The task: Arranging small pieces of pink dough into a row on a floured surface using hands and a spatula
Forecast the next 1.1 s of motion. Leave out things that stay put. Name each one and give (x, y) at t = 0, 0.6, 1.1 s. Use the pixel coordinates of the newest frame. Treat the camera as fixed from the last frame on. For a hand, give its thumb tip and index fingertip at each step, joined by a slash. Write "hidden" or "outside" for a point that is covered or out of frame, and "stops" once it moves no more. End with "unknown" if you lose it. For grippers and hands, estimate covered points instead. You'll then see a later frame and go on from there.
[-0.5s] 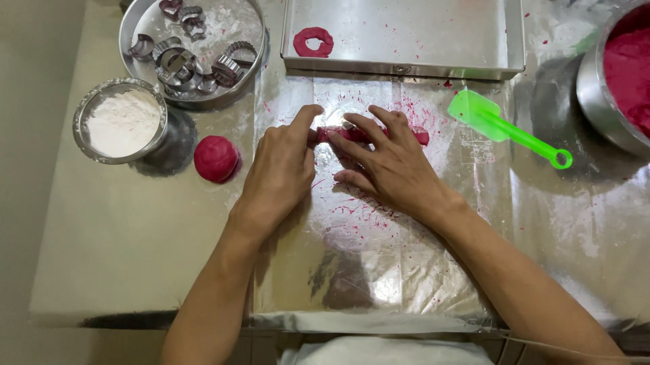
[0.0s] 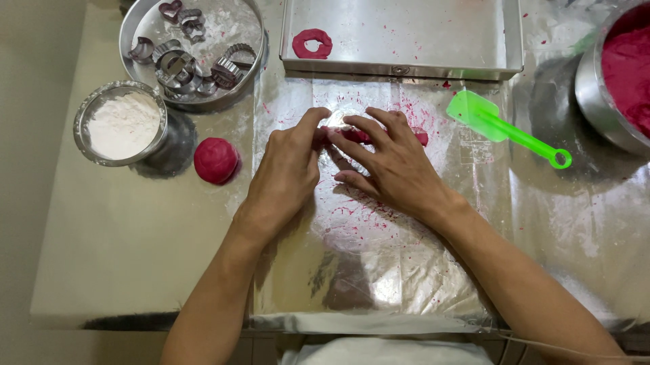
left hand: (305, 150)/(330, 117) (308, 153)/(331, 121) (310, 163)/(339, 110)
right hand: (338, 175)/(329, 132) (342, 175)/(335, 136) (354, 154)/(343, 129)

